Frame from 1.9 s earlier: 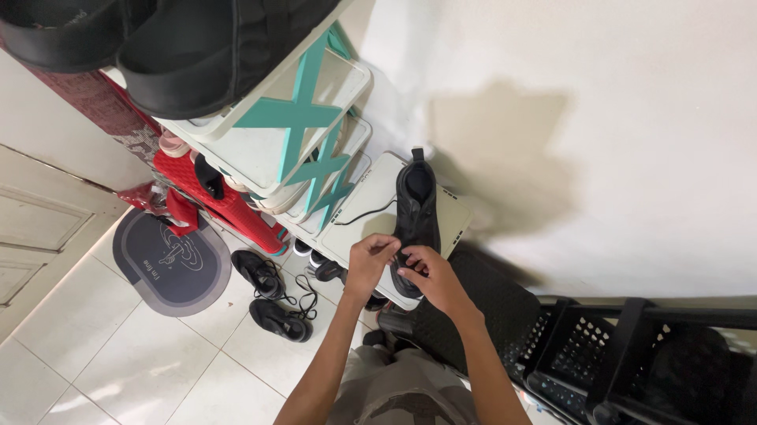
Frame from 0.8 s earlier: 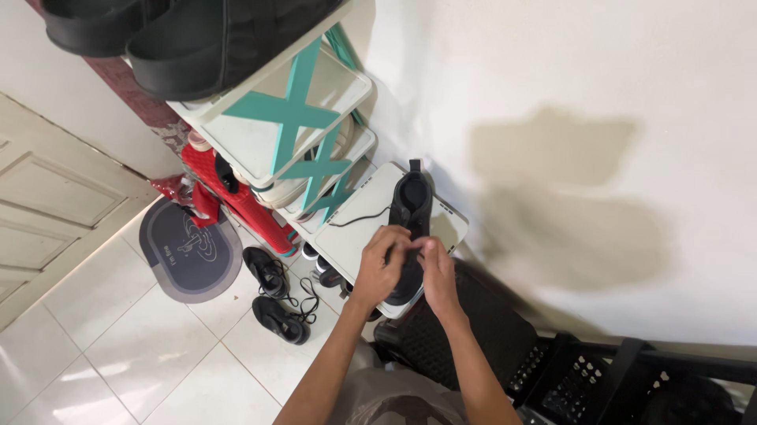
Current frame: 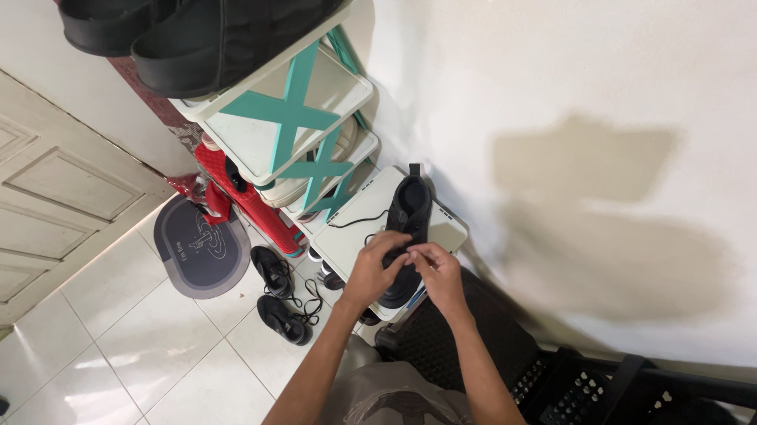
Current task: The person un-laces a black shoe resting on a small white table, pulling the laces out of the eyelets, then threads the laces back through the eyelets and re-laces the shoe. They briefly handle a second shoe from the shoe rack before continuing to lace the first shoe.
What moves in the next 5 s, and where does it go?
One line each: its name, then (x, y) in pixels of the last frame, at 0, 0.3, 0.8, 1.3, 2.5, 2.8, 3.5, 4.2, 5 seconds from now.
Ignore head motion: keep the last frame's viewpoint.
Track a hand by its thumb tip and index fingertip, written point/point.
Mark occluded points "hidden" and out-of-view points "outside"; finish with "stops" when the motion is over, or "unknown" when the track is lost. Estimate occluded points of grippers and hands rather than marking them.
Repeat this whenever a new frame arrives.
left hand: (403, 255)/(404, 240) (394, 250)/(393, 246) (408, 232)/(406, 233) (403, 227)/(403, 224) (411, 239)/(412, 237) (411, 237)/(411, 235) (404, 270)/(386, 256) (396, 263)/(388, 241) (390, 235)/(383, 231)
right hand: (413, 251)/(409, 250) (411, 246)/(413, 237) (407, 230)/(422, 228) (420, 235)/(433, 222) (419, 237)/(428, 227) (427, 233)/(429, 227) (411, 241)/(415, 238) (436, 268)/(443, 266) (412, 240)/(420, 245)

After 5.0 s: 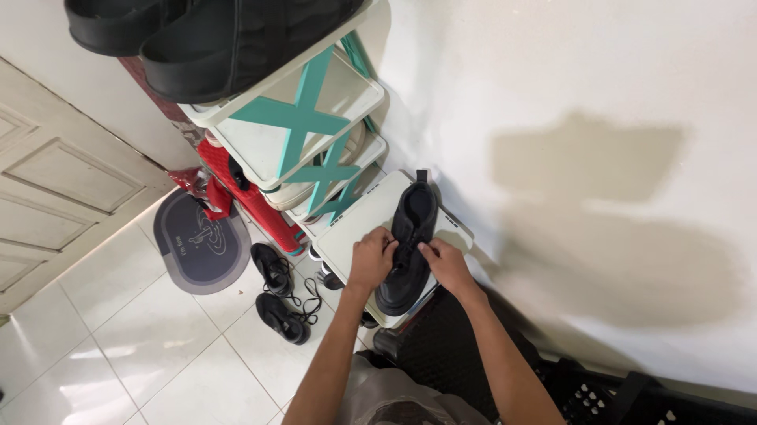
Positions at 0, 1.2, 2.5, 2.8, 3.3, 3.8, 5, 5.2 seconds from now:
left hand: (398, 243)/(392, 239) (349, 220)/(343, 225) (334, 260)/(325, 263) (338, 256)/(331, 254) (389, 232)/(396, 210) (398, 238)/(392, 220) (391, 229)/(390, 228) (345, 205)/(343, 203)
right hand: (420, 248)/(429, 253) (470, 242)/(471, 252) (439, 238)/(429, 245) (425, 243)/(421, 243) (412, 234)/(419, 221) (406, 229)/(408, 227) (400, 244)/(404, 222) (411, 239)/(417, 218)

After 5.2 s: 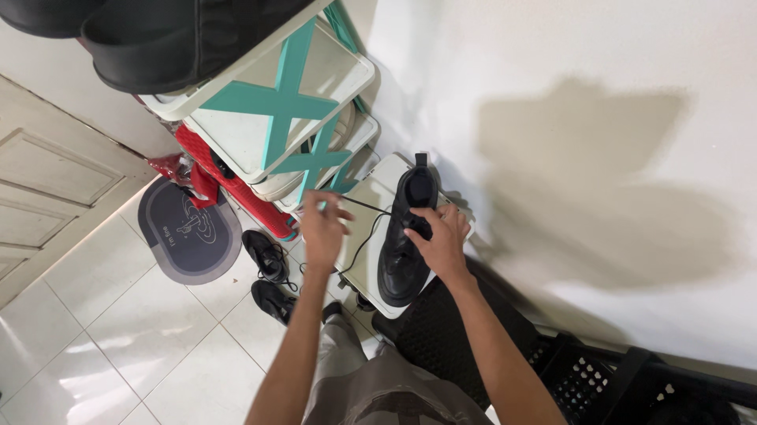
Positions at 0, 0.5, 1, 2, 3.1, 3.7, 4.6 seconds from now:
left hand: (334, 201)/(332, 199) (383, 238)/(359, 205) (363, 257)/(381, 251) (405, 221)/(408, 220) (419, 225)/(419, 222) (413, 233)/(419, 225) (380, 218)/(377, 216)
right hand: (407, 232)/(412, 210) (404, 234)/(419, 216) (425, 228)/(428, 225) (423, 231)/(434, 219) (422, 231)/(432, 221) (422, 231)/(431, 222) (413, 230)/(419, 226)

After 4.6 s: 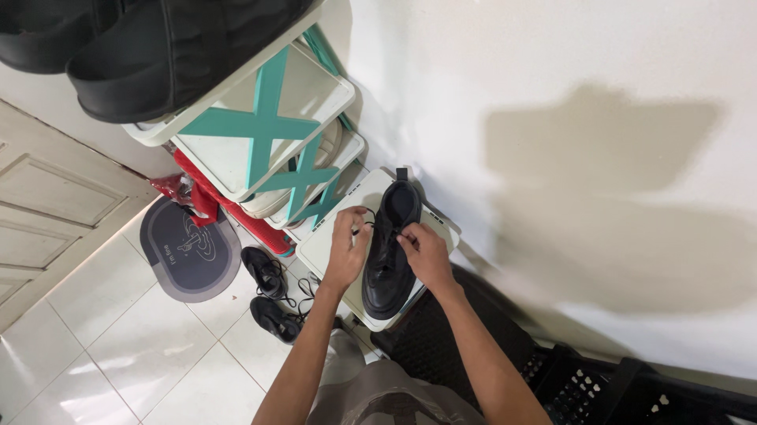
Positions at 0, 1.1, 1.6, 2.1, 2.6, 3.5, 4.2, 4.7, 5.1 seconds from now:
left hand: (365, 228)/(361, 226) (376, 228)/(379, 226) (385, 236)/(376, 233) (374, 239)/(364, 242) (380, 243)/(366, 244) (393, 241)/(388, 232) (343, 237)/(339, 223) (379, 244)/(385, 226) (378, 238)/(378, 230)
right hand: (399, 239)/(404, 235) (423, 235)/(427, 231) (403, 238)/(410, 236) (438, 231)/(439, 246) (430, 224)/(424, 232) (410, 237)/(404, 255) (440, 230)/(446, 231) (395, 252)/(405, 239) (386, 255)/(393, 250)

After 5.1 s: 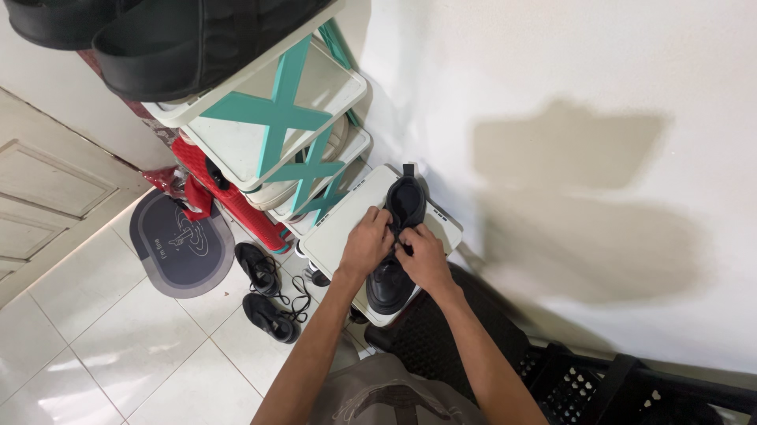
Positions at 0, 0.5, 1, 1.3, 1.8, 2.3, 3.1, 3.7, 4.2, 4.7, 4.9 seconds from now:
black lace-up shoe: (396, 244) (397, 239) (396, 242) (397, 246) (396, 247) (397, 249) (397, 247) (399, 247) (402, 255) (424, 388) outside
left hand: (388, 229)/(389, 222) (368, 213)/(361, 216) (385, 206)/(392, 210) (396, 221)/(397, 214) (399, 224)/(389, 210) (394, 223)/(391, 224) (396, 222)/(392, 223) (360, 244)/(361, 237) (376, 300)/(366, 271) (418, 381)/(427, 363) outside
right hand: (395, 246)/(401, 242) (443, 225)/(449, 231) (417, 207)/(411, 204) (406, 212)/(409, 204) (403, 214)/(401, 211) (407, 231)/(404, 224) (408, 231)/(412, 228) (425, 241)/(410, 216) (414, 265)/(423, 263) (432, 394)/(449, 407) outside

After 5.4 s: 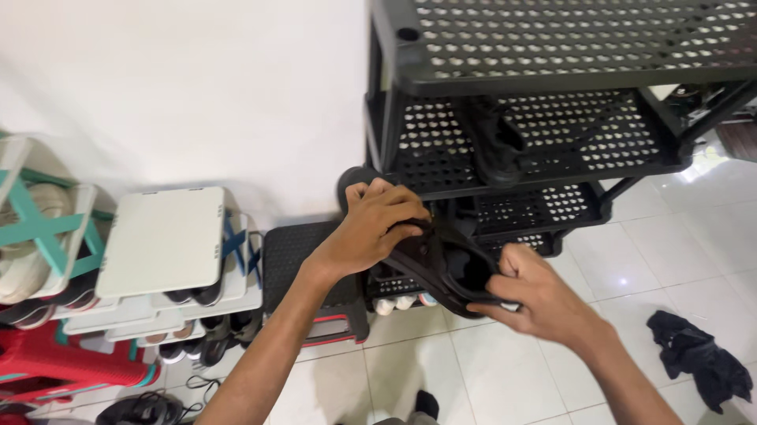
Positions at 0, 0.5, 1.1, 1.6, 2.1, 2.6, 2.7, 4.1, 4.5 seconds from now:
black lace-up shoe: (420, 244) (457, 168) (421, 172) (432, 168) (409, 245) (409, 245) (409, 245) hidden hidden
matching black shoe: (491, 139) (491, 139) (491, 139) (473, 163) (444, 241) (444, 241) (444, 241) hidden hidden
left hand: (420, 234)/(427, 224) (444, 221)/(447, 180) (442, 202)/(414, 173) (454, 196)/(419, 170) (400, 240)/(400, 260) (261, 393)/(270, 398) (254, 403)/(258, 402) outside outside
right hand: (474, 312)/(502, 297) (454, 206)/(471, 206) (494, 207)/(532, 152) (458, 201)/(482, 169) (504, 200)/(497, 204) (293, 345)/(315, 353) (277, 363)/(302, 368) (208, 375)/(223, 373) (214, 368)/(226, 375)

